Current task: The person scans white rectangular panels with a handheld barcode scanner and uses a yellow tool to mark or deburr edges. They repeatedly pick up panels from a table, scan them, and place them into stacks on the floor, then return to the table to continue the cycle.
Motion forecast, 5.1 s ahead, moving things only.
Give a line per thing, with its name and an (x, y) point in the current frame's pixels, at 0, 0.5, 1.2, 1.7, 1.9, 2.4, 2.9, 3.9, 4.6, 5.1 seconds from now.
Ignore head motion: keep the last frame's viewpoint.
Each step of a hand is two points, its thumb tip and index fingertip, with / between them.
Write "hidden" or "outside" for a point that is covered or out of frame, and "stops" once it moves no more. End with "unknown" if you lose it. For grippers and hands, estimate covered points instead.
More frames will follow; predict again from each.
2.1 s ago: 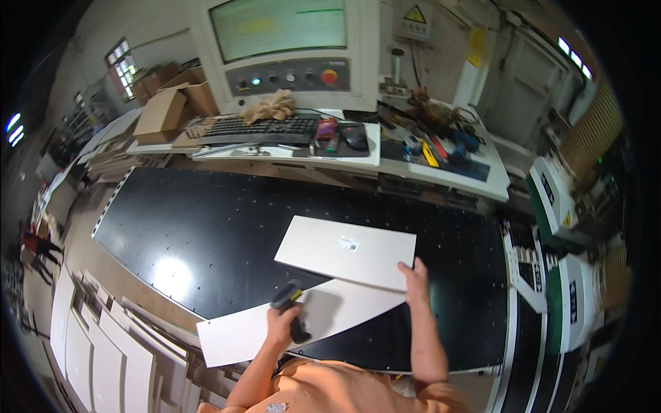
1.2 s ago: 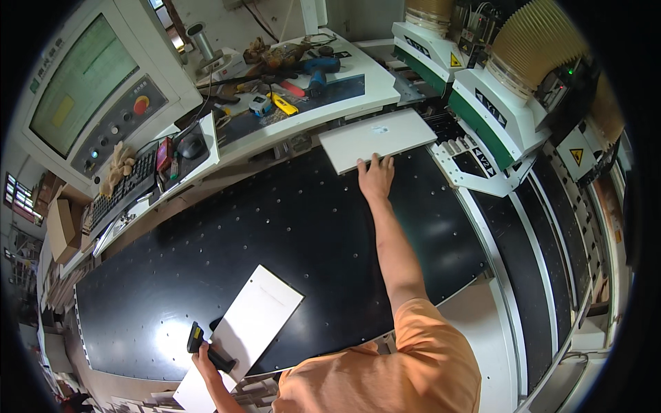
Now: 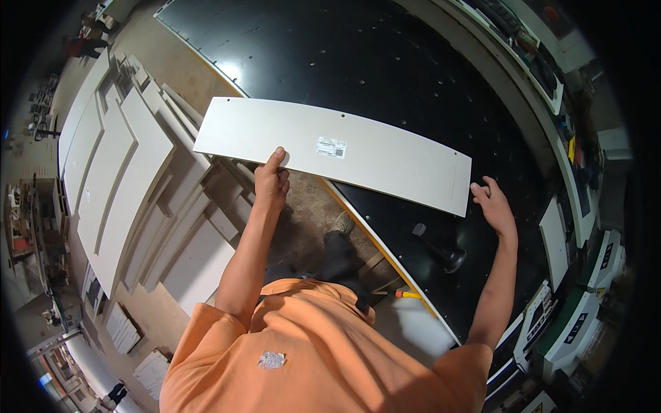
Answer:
long white panel with three holes: (333, 151) (154, 310) (183, 407) outside outside outside outside hidden hidden hidden
left hand: (279, 149)/(280, 157) (153, 317)/(161, 315) outside outside outside outside outside outside (218, 396)/(215, 391) (250, 355)/(246, 348)
right hand: (476, 186)/(483, 180) (237, 235)/(249, 212) (156, 347)/(159, 341) outside outside outside outside (256, 412)/(254, 412) outside outside

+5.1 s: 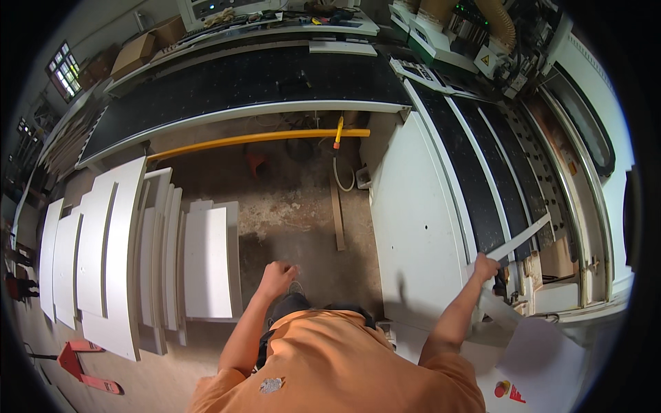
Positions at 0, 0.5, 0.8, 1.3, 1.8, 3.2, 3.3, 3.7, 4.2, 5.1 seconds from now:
black handheld barcode scanner: (295, 82) (295, 71) (304, 71) (245, 50) (206, 52) (256, 93) stops
long narrow white strip: (503, 249) (477, 218) (410, 109) (292, 89) (275, 95) (265, 139) stops
left hand: (297, 267)/(291, 275) (297, 99)/(291, 92) (301, 93)/(296, 90) (245, 80)/(244, 79) (208, 74)/(203, 77) (161, 133)/(158, 137) (161, 132)/(158, 137) (161, 131)/(158, 136) (160, 132)/(158, 137) (174, 140)/(175, 157)
right hand: (482, 256)/(491, 264) (431, 224)/(441, 230) (388, 160)/(402, 162) (317, 84)/(320, 74) (307, 73)/(306, 63) (269, 24)/(269, 20) (269, 24)/(269, 19) (270, 24)/(270, 19) (269, 24)/(269, 19) (316, 64)/(324, 57)

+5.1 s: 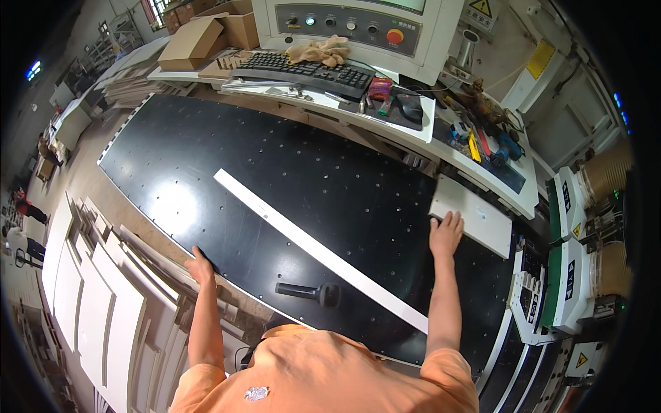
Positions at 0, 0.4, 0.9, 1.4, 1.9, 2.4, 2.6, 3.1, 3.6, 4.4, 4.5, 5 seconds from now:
short wide white panel: (472, 216) (439, 237) (434, 248) stops
long narrow white strip: (322, 253) (322, 253) (321, 261) (348, 251) (371, 260) (386, 256) (394, 259) (393, 255) (364, 207) (402, 192) (398, 207) (407, 215)
left hand: (194, 246)/(194, 262) (186, 239)/(190, 253) (183, 233)/(185, 249) (181, 236)/(183, 253) (179, 230)/(178, 249) (188, 239)/(188, 257) (189, 241)/(189, 259) (188, 243)/(189, 263) (189, 241)/(191, 259) (202, 157)/(234, 153) (203, 131)/(253, 127) (223, 156)/(261, 151)
right hand: (433, 220)/(450, 212) (389, 241)/(403, 228) (327, 276)/(335, 254) (361, 262)/(368, 245) (376, 254)/(381, 236) (422, 280)/(429, 260) (431, 284)/(437, 265) (430, 276)/(434, 259) (420, 301)/(426, 280) (438, 329)/(448, 321) (438, 342)/(450, 336) (451, 352)/(454, 346)

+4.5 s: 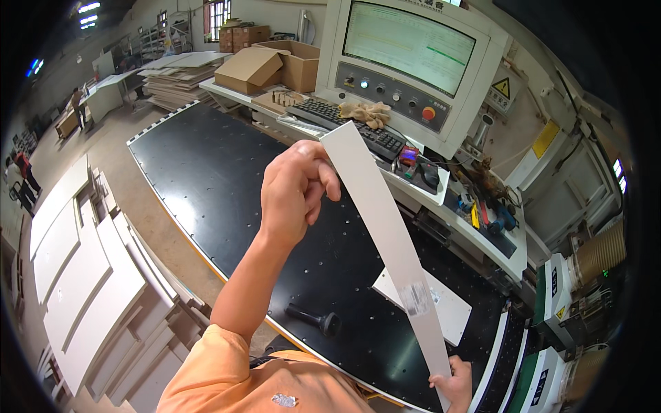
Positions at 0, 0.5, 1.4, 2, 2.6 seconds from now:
long narrow white strip: (402, 261) (403, 263) (488, 283) (457, 356) (447, 254)
left hand: (306, 147)/(336, 158) (320, 169)/(344, 175) (293, 214)/(293, 218) (225, 267)/(220, 272) (221, 268)/(217, 272)
right hand: (429, 374)/(439, 370) (439, 385)/(442, 380) (465, 344)/(454, 343) (484, 338)/(474, 338) (451, 260)/(447, 263)

